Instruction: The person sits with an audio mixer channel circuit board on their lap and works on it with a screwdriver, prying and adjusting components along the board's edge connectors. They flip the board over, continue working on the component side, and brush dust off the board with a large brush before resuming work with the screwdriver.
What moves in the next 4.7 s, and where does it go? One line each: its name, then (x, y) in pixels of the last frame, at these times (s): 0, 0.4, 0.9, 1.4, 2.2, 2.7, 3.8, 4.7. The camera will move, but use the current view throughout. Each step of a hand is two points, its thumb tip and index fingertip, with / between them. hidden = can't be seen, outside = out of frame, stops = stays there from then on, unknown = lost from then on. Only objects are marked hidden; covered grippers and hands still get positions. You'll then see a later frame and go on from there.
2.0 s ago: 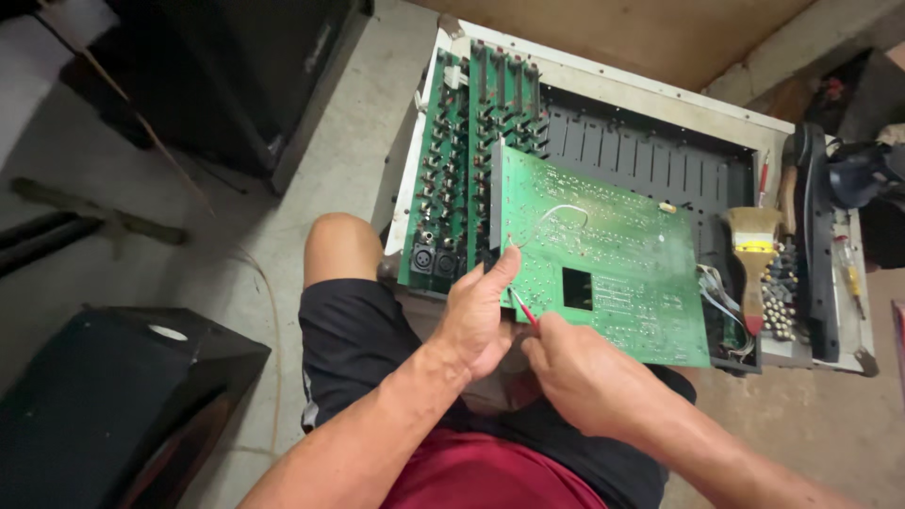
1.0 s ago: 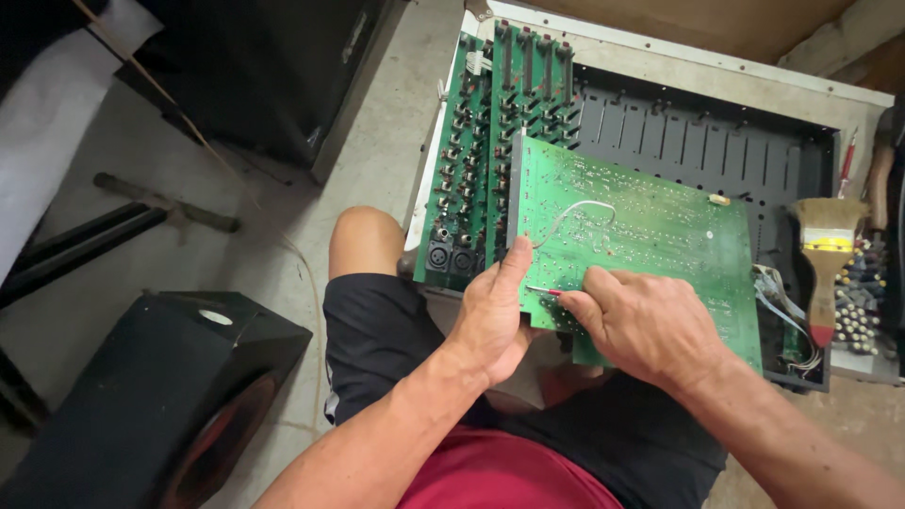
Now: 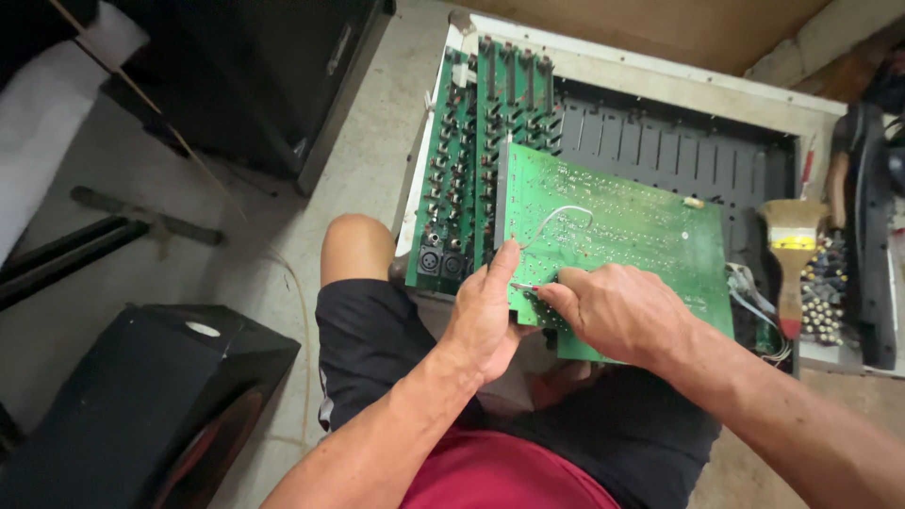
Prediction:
red screwdriver with clear handle: (536, 290) (589, 307) (553, 324) (543, 333) (560, 318) (575, 312) (555, 312) (584, 305)
left hand: (506, 244)/(535, 254) (486, 242)/(539, 248) (521, 251)/(557, 262) (530, 265)/(552, 267) (545, 259)/(565, 261) (544, 255)/(567, 255) (539, 252)/(559, 257) (497, 242)/(555, 246)
right hand: (547, 291)/(574, 301) (597, 326)/(603, 336) (554, 345)/(570, 360) (538, 359)/(561, 375) (563, 326)/(573, 366) (582, 318)/(578, 362) (555, 335)/(577, 344) (555, 362)/(593, 296)

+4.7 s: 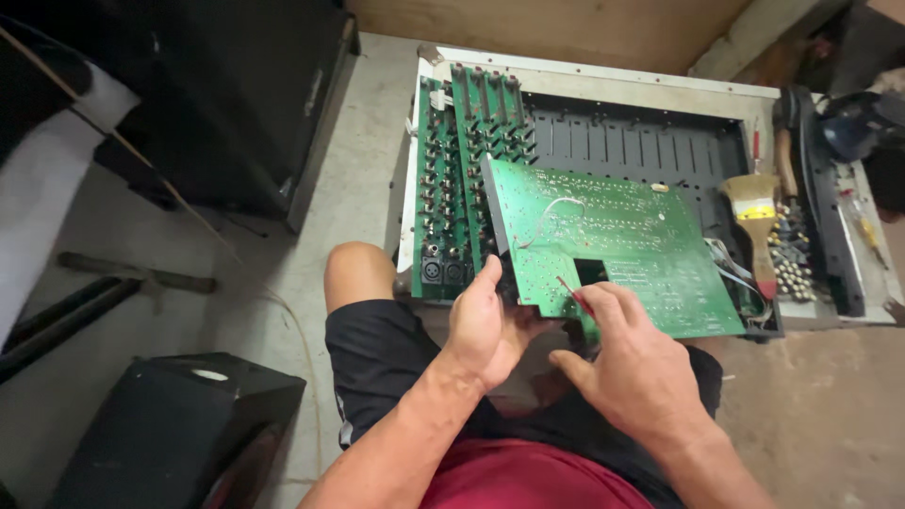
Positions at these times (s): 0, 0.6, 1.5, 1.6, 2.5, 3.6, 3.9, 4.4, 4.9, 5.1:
large green mixer circuit board with square cutout: (608, 247) (619, 236) (666, 191) (681, 180) (801, 42) (639, 274) (631, 297) (645, 309) (651, 312) (654, 313)
red screwdriver with clear handle: (580, 301) (611, 286) (678, 231) (700, 216) hidden (833, 273) (805, 293) (874, 224) (885, 219) (846, 208)
left hand: (492, 255)/(545, 252) (499, 246)/(537, 242) (539, 205)/(580, 204) (557, 195)/(588, 194) (586, 142)/(583, 149) (502, 261)/(544, 278) (499, 288)/(529, 294) (497, 302)/(521, 304) (502, 308)/(528, 311) (503, 311)/(526, 313)
right hand: (562, 358)/(586, 292) (580, 313)/(603, 264) (646, 245)/(669, 222) (671, 220)/(697, 211) outside (792, 276)/(783, 276) (780, 290)/(759, 298) (826, 221)/(797, 216) (829, 219)/(810, 222) (807, 231)/(789, 218)

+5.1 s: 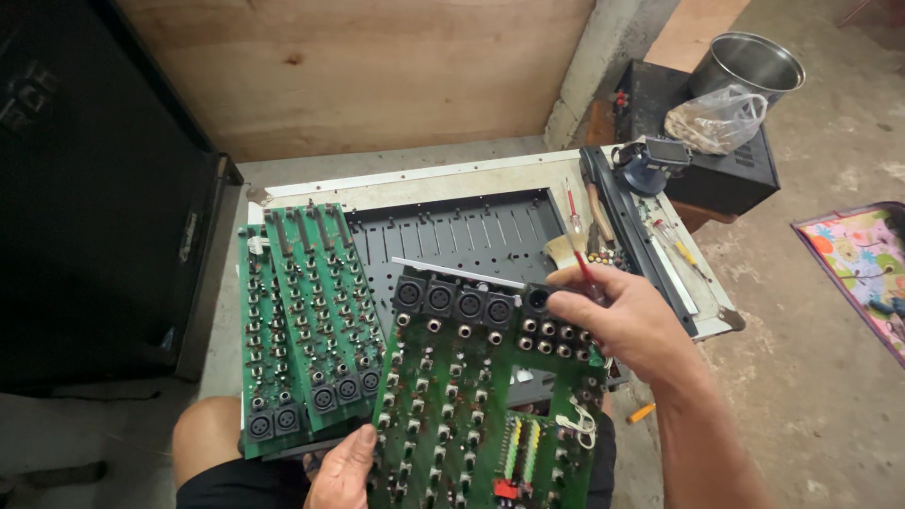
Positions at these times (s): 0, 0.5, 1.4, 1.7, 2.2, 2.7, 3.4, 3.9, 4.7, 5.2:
large green mixer circuit board with square cutout: (491, 396) (490, 397) (488, 392) (472, 361) (509, 266) (410, 293) (399, 313) (398, 321) (409, 319) (410, 318)
red screwdriver with clear handle: (587, 273) (592, 262) (598, 253) (622, 258) (567, 318) (490, 403) (492, 411) (494, 415) (466, 450) (474, 443)
left hand: (369, 427)/(400, 418) (367, 429)/(400, 423) (372, 405)/(404, 415) (361, 335)/(391, 354) (367, 254)/(397, 261) (409, 367)/(420, 330) (406, 372)/(426, 357) (395, 381)/(426, 370) (419, 400)/(432, 385) (420, 401)/(436, 383)
right hand: (563, 301)/(556, 288) (560, 287)/(550, 291) (572, 269)/(566, 284) (604, 297)/(581, 262) (615, 332)/(641, 259) (481, 368)/(465, 329) (458, 406)/(457, 362) (489, 440)/(487, 430) (466, 470)/(471, 462) (482, 454)/(487, 442)

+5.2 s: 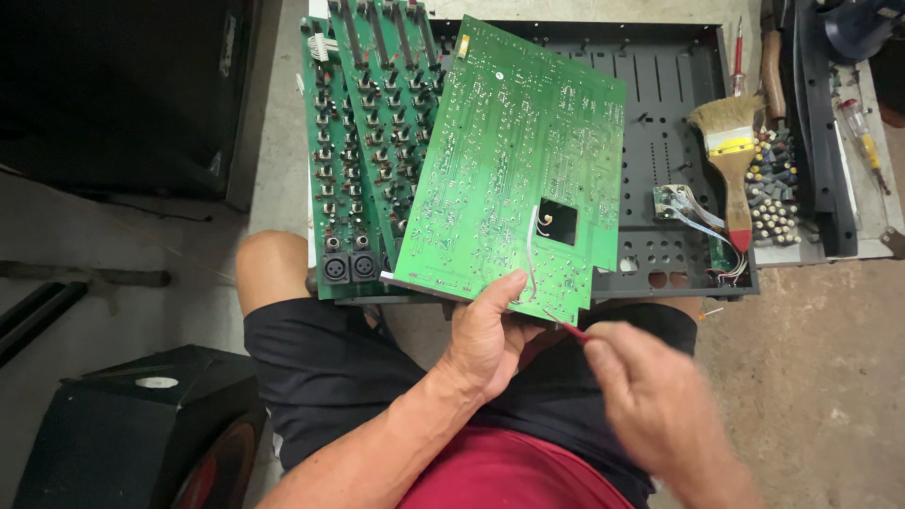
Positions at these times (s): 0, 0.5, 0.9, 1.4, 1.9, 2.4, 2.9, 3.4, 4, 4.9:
red screwdriver with clear handle: (577, 334) (563, 298) (556, 298) (556, 296) (579, 282) (567, 302) (564, 301) (572, 305) (578, 308) (565, 311)
right hand: (589, 348)/(591, 335) (572, 302)/(604, 299) (564, 302)/(611, 303) (565, 298)/(610, 303) (585, 284)/(595, 294) (580, 301)/(614, 313) (574, 308)/(605, 319) (581, 300)/(637, 344) (588, 301)/(640, 350) (573, 315)/(599, 338)

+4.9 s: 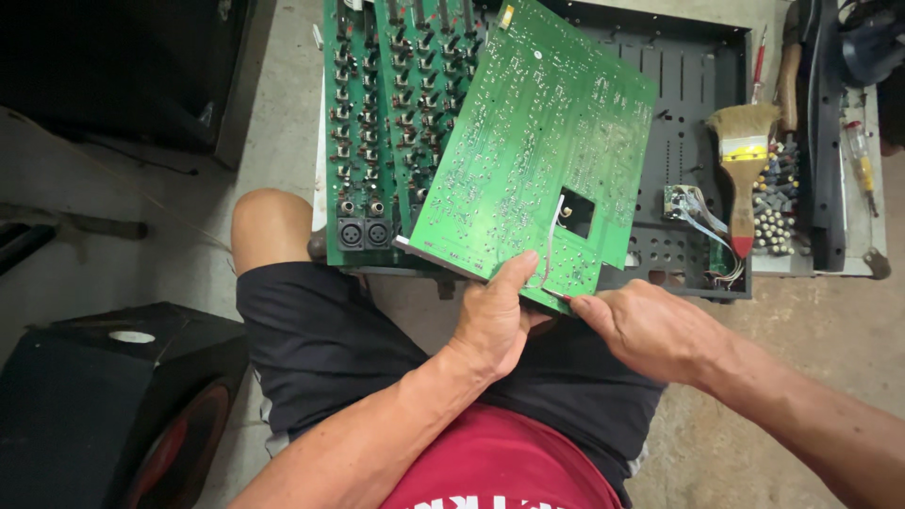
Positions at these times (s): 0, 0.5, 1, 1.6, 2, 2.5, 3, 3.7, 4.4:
large green mixer circuit board with square cutout: (537, 158) (538, 155) (539, 158) (586, 113) outside outside (728, 83) (594, 260) (588, 276)
red screwdriver with clear handle: (567, 298) (563, 293) (643, 285) (668, 211) (836, 35) outside outside (711, 120) (680, 133)
left hand: (528, 258)/(535, 239) (528, 252)/(540, 244) (523, 246)/(545, 242) (572, 162)/(580, 169) outside/(672, 7) (578, 5)/outside (610, 29)/(581, 45) (517, 212)/(551, 224) (500, 266)/(522, 271)
right hand: (576, 303)/(596, 327) (575, 298)/(596, 318) (610, 301)/(626, 279) (641, 212)/(678, 157) (731, 52)/outside (857, 13)/outside outside (683, 142)/(695, 161) (650, 156)/(664, 176)

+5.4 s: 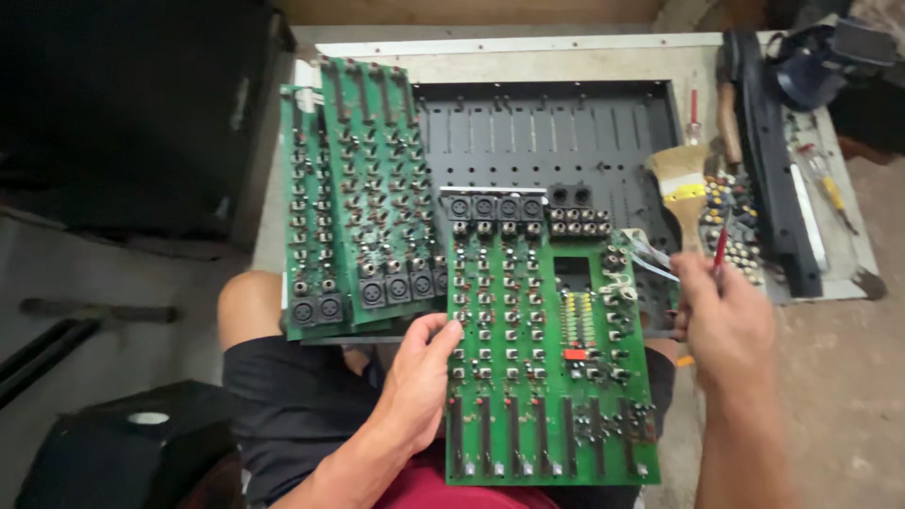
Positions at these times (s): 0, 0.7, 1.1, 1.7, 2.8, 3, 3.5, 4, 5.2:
large green mixer circuit board with square cutout: (547, 336) (549, 324) (546, 316) (551, 316) (547, 315) (550, 315) (549, 308) (551, 313) (550, 316)
red screwdriver with clear handle: (718, 254) (699, 344) (690, 322) hidden hidden hidden (657, 412) (613, 507) (568, 479)
left hand: (454, 324)/(464, 321) (462, 325)/(477, 305) (464, 335)/(476, 309) (463, 342)/(474, 317) (452, 358)/(452, 329) (441, 365)/(438, 339) (469, 441)/(485, 419) (482, 465)/(495, 436) (492, 449)/(499, 436)
right hand: (686, 268)/(674, 274) (672, 346)/(658, 340) (665, 327)/(661, 322) (721, 431)/(731, 408) outside/(767, 466) (720, 495)/(755, 433) (670, 463)/(685, 413) outside outside/(592, 487)

